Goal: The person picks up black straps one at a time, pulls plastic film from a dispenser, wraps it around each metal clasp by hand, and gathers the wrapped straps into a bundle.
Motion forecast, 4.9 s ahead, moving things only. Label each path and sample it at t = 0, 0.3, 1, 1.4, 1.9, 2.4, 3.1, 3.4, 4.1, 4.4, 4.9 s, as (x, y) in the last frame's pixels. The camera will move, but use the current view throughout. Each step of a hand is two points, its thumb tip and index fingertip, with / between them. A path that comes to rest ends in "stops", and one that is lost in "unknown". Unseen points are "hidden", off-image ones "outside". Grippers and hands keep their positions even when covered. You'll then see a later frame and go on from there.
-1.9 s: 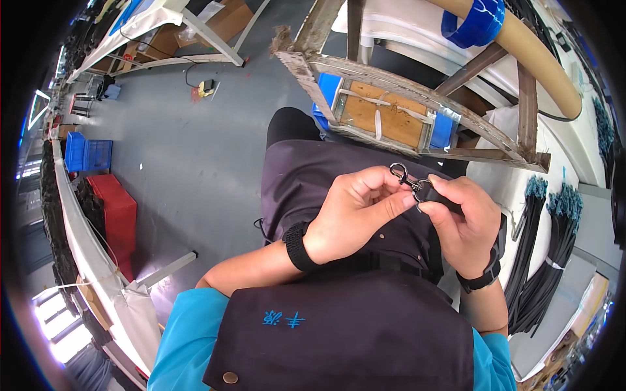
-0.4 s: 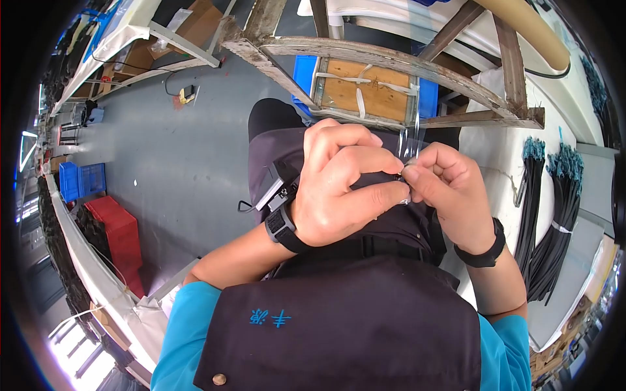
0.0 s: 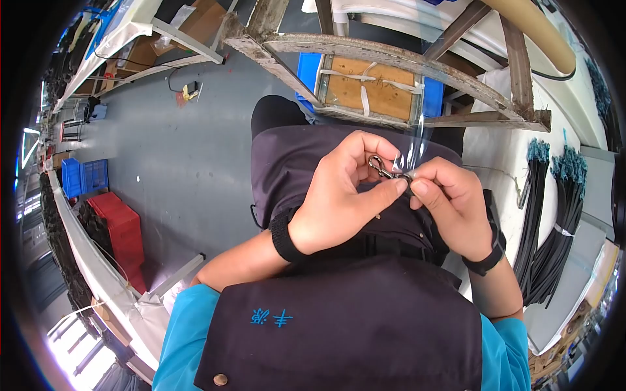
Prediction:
black strap with metal clasp: (401, 178) (410, 189) (416, 186) (419, 192) (427, 181) (431, 181) (429, 181) (425, 178) (419, 191) (418, 195) (429, 211)
clear blue plastic film strip: (415, 142) (422, 144) (423, 148) (419, 144) (414, 135) (417, 137) (409, 129) (403, 125) (412, 138) (424, 136) (438, 146)
left hand: (399, 187)/(396, 154) (403, 185)/(404, 162) (408, 177)/(409, 170) (404, 178)/(405, 171) (408, 171)/(407, 162) (409, 175)/(408, 162) (400, 162)/(401, 158) (391, 157)/(393, 153) (402, 171)/(405, 166) (407, 169)/(410, 167) (414, 183)/(424, 180)
right hand: (411, 193)/(409, 189) (403, 205)/(416, 187) (423, 174)/(432, 190) (421, 197)/(425, 182) (430, 212)/(436, 198) (447, 194)/(440, 195) (444, 189)/(440, 173) (460, 197)/(458, 172) (418, 205)/(430, 179) (426, 203)/(433, 190) (439, 201)/(441, 223)

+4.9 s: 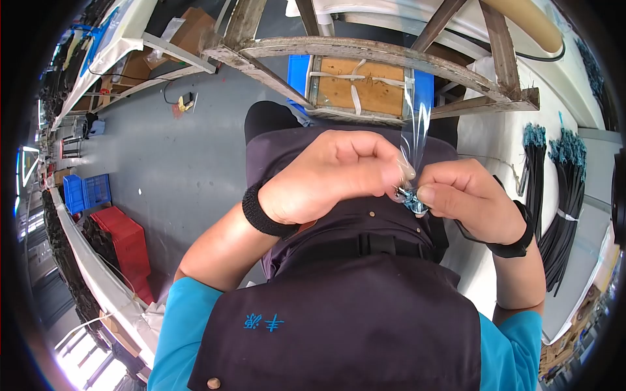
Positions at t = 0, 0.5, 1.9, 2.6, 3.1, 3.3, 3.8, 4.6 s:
black strap with metal clasp: (413, 200) (415, 198) (410, 183) (404, 192) (406, 200) (401, 202) (399, 210) (421, 216)
small metal snips: (523, 178) (523, 178) (523, 178) (523, 178) (526, 172) (513, 165) (393, 175) (512, 167)
clear blue plastic film strip: (416, 132) (415, 138) (402, 127) (379, 125) (382, 138) (380, 143) (378, 155) (403, 57)
left hand: (393, 172)/(405, 169) (406, 165)/(408, 163) (397, 169)/(403, 161) (365, 183)/(372, 167) (369, 192)/(375, 166) (369, 194)/(374, 174) (370, 201)/(375, 180) (383, 204)/(385, 185)
right hand: (424, 189)/(428, 212) (408, 215)/(422, 185) (414, 188)/(419, 193) (490, 158)/(493, 151) (525, 178)/(528, 174) (510, 171)/(508, 165) (406, 177)/(401, 183) (510, 170)/(518, 157)

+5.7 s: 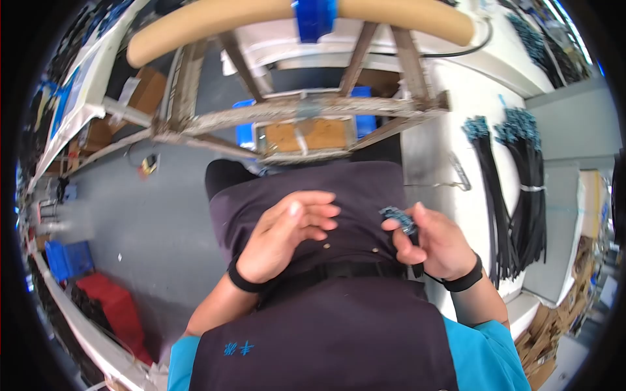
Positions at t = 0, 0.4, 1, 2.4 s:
black strap with metal clasp: (407, 227) (562, 277) (513, 237) hidden
left hand: (294, 200)/(326, 198) (285, 194)/(303, 189) (389, 246)/(401, 226) unknown

